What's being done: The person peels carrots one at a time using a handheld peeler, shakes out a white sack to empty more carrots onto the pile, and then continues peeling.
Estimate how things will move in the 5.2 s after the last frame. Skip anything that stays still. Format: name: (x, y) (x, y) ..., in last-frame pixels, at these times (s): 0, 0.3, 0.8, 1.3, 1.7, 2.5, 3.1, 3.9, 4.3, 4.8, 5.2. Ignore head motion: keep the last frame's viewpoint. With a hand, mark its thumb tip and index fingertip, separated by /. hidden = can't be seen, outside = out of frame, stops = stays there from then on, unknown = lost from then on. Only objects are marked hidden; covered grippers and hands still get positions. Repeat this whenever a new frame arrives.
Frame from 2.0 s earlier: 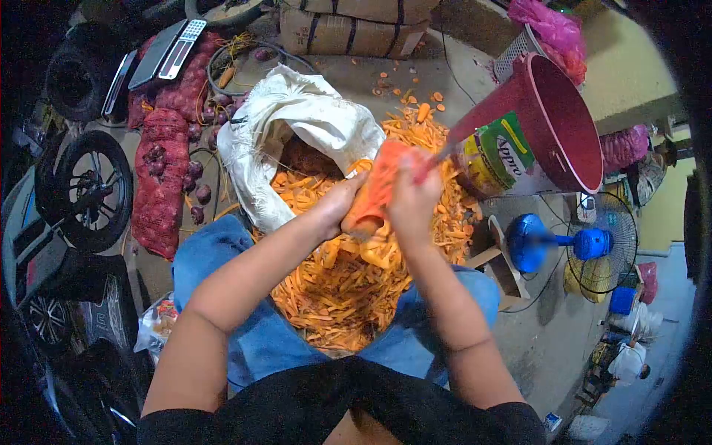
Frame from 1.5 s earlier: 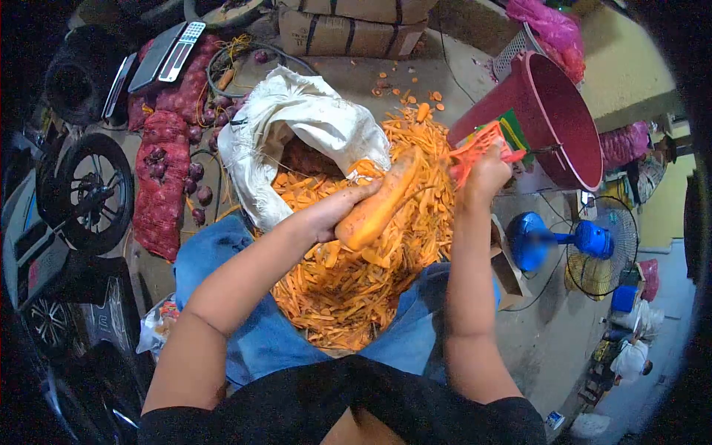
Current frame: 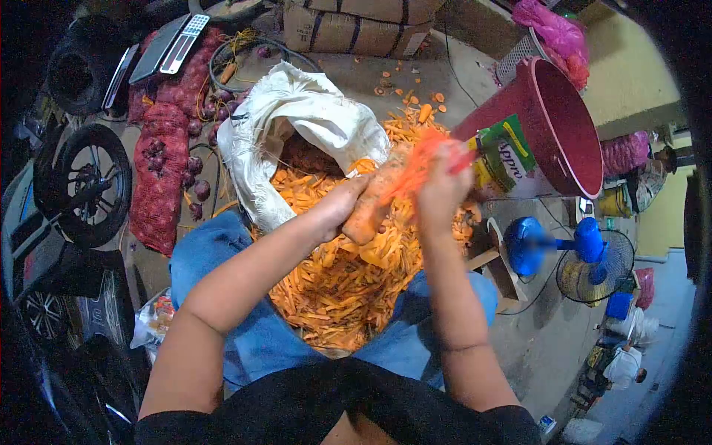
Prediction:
large carrot: (375, 200) (387, 223) (366, 213) (385, 217) (370, 215) (366, 218) (372, 205) (360, 179) (385, 225) (374, 206) (365, 184)
orange-red plastic peeler: (416, 165) (449, 153) (379, 185) (489, 157) (391, 184) (379, 184) (459, 156) (394, 169) (458, 148) (454, 145) (450, 148)
red-handled knife: (475, 155) (488, 145) (425, 161) (533, 164) (429, 160) (422, 155) (506, 153) (447, 153) (493, 147) stops
left hand: (370, 178)/(387, 191) (381, 193)/(395, 198) (367, 170)/(387, 180) (380, 193)/(395, 207) (373, 184)/(392, 199) (362, 175)/(382, 185) (367, 182)/(382, 192) (351, 163)/(373, 172) (383, 207)/(394, 223) (367, 181)/(382, 200) (357, 164)/(376, 179)
right hand: (444, 146)/(440, 148) (474, 139)/(472, 142) (406, 154)/(401, 157) (515, 150)/(508, 148) (416, 154)/(412, 159) (405, 153)/(399, 157) (479, 144)/(473, 149) (424, 143)/(413, 151) (479, 141)/(477, 148) (478, 138)/(471, 141) (475, 134)/(467, 137)

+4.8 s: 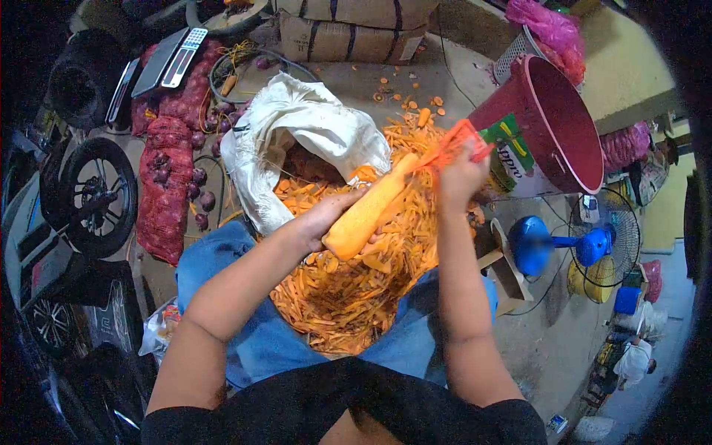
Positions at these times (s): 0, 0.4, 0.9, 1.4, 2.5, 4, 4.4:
large carrot: (370, 211) (362, 190) (356, 188) (378, 224) (359, 195) (353, 191) (355, 189)
orange-red plastic peeler: (447, 148) (443, 152) (378, 181) (424, 157) (439, 155) (436, 156) (407, 166)
red-handled knife: (491, 147) (488, 146) (426, 155) (463, 143) (485, 144) (483, 144) (457, 145)
left hand: (363, 187)/(379, 206) (353, 172)/(373, 186) (353, 165)/(377, 175) (380, 191)/(393, 207) (353, 168)/(381, 183) (348, 163)/(364, 174) (353, 166)/(370, 175)
right hand: (470, 140)/(464, 144) (467, 136)/(459, 140) (393, 151)/(394, 155) (442, 139)/(445, 144) (462, 134)/(456, 140) (460, 136)/(451, 138) (435, 137)/(425, 152)

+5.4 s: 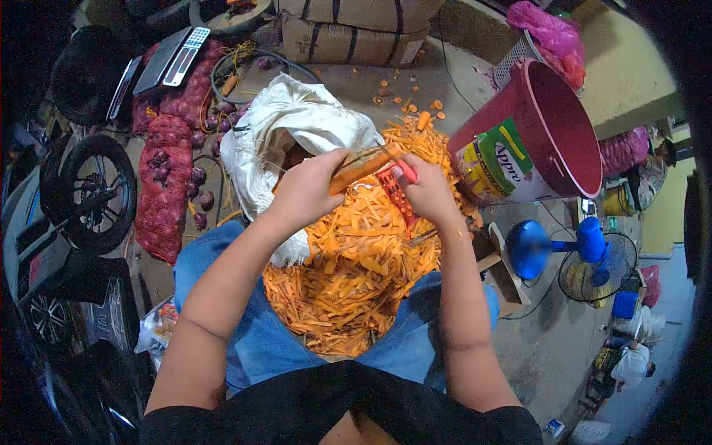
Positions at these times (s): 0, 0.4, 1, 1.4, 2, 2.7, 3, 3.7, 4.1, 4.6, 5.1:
large carrot: (354, 169) (373, 198) (349, 185) (345, 192) (324, 172) (344, 184) (346, 188) (339, 200) (340, 188) (353, 207) (338, 189)
orange-red plastic peeler: (397, 195) (411, 210) (394, 203) (395, 207) (375, 230) (383, 221) (383, 214) (397, 215) (386, 241) (390, 213) (380, 212)
red-handled knife: (399, 164) (411, 175) (402, 163) (400, 170) (358, 203) (367, 188) (369, 183) (391, 187) (363, 195) (381, 176) (372, 178)
left hand: (342, 193)/(345, 155) (360, 213)/(368, 178) (351, 185)/(358, 165) (359, 183)/(363, 171) (316, 145)/(339, 153) (334, 159)/(356, 168) (336, 165)/(358, 179) (331, 172)/(355, 184) (333, 161)/(358, 173) (348, 178)/(369, 194) (330, 165)/(352, 175)
right hand: (398, 172)/(403, 171) (408, 185)/(408, 181) (393, 181)/(389, 179) (395, 183)/(394, 182) (364, 204)/(367, 196) (377, 195)/(389, 188) (382, 192)/(392, 186) (388, 176)/(388, 178) (369, 213)/(374, 207) (396, 191)/(403, 190) (376, 191)/(389, 189)

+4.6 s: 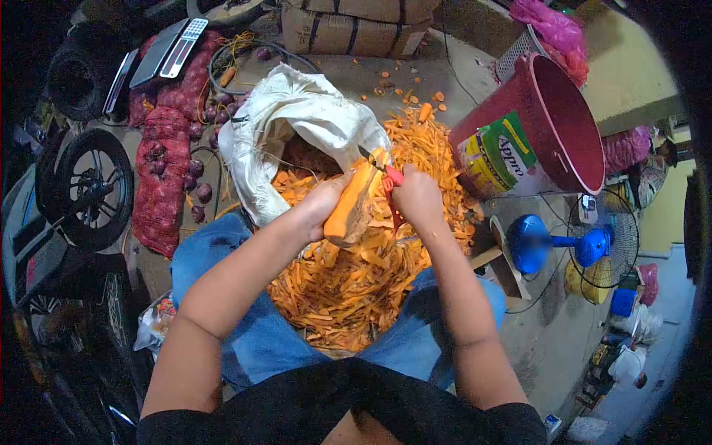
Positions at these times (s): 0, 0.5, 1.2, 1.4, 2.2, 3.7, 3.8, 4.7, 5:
large carrot: (356, 199) (340, 180) (347, 183) (343, 180) (330, 176) (337, 189) (332, 181) (342, 181) (340, 185)
orange-red plastic peeler: (394, 206) (383, 204) (380, 223) (375, 219) (385, 209) (398, 192) (396, 191) (375, 222) (379, 220)
red-handled knife: (385, 168) (376, 169) (365, 188) (363, 184) (372, 172) (400, 169) (409, 156) (360, 184) (363, 177)
left hand: (351, 169)/(373, 186) (332, 156)/(355, 166) (339, 157)/(359, 172) (335, 156)/(357, 172) (347, 182)/(351, 168) (329, 167)/(348, 182) (324, 157)/(345, 171) (329, 154)/(349, 169) (329, 162)/(351, 171)
right hand: (400, 183)/(407, 182) (379, 183)/(393, 181) (376, 200)/(390, 195) (373, 193)/(386, 192) (380, 188)/(392, 184) (403, 167)/(403, 172) (404, 168)/(406, 169) (370, 197)/(380, 190) (373, 186)/(383, 181)

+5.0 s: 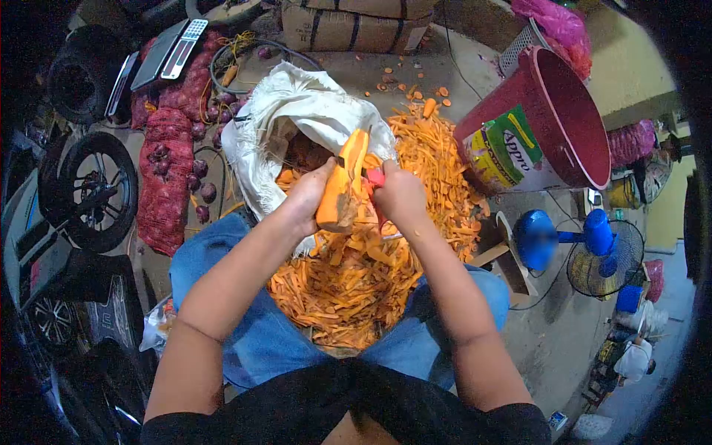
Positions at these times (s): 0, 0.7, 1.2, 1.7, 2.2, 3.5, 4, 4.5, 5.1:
large carrot: (344, 182) (337, 179) (354, 152) (364, 185) (348, 161) (347, 195) (356, 168) (365, 162) (357, 164)
orange-red plastic peeler: (384, 217) (416, 183) (375, 210) (400, 194) (382, 209) (395, 194) (414, 185) (420, 197) (432, 173)
red-handled knife: (367, 174) (424, 149) (394, 157) (413, 142) (368, 174) (386, 164) (436, 144) (440, 170) (462, 143)
left hand: (332, 159)/(355, 168) (338, 162)/(349, 166) (353, 154)/(358, 138) (367, 206)/(367, 201) (358, 179)/(358, 171) (357, 213)/(354, 205) (357, 200)/(356, 176) (345, 192)/(345, 158) (360, 180)/(366, 171)
right hand: (378, 182)/(388, 178) (423, 160)/(428, 164) (380, 161)/(366, 160) (395, 147)/(388, 153) (385, 187)/(392, 179) (400, 169)/(406, 169) (410, 156)/(401, 161) (429, 157)/(413, 154) (439, 145)/(436, 147)

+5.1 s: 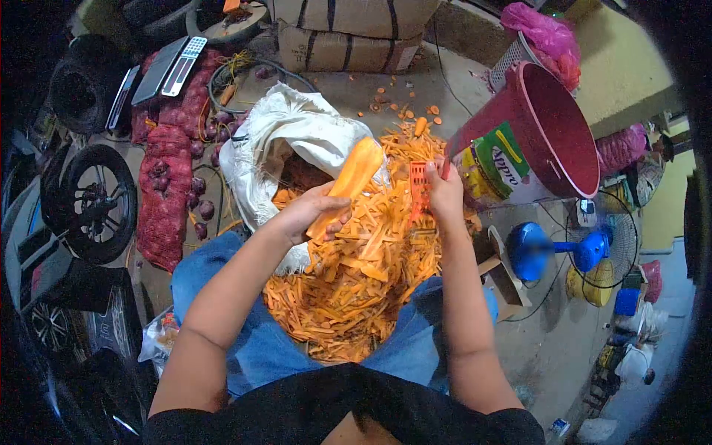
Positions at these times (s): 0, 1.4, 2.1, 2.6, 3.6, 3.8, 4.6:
large carrot: (347, 187) (327, 183) (326, 191) (323, 183) (354, 193) (352, 183) (341, 169)
orange-red plastic peeler: (419, 192) (362, 229) (359, 237) (344, 249) (400, 216) (402, 217) (382, 243)
red-handled knife: (447, 162) (367, 191) (360, 198) (345, 215) (425, 170) (423, 179) (386, 209)
left hand: (350, 202)/(356, 193) (326, 191)/(329, 166) (325, 202)/(326, 173) (350, 199)/(340, 169) (347, 215)/(348, 196) (340, 203)/(340, 184) (335, 194)/(333, 174)
right hand: (425, 165)/(423, 168) (361, 201)/(362, 207) (359, 211)/(357, 211) (339, 227)/(342, 234) (404, 181)/(399, 183) (407, 188)/(402, 188) (384, 221)/(385, 227)

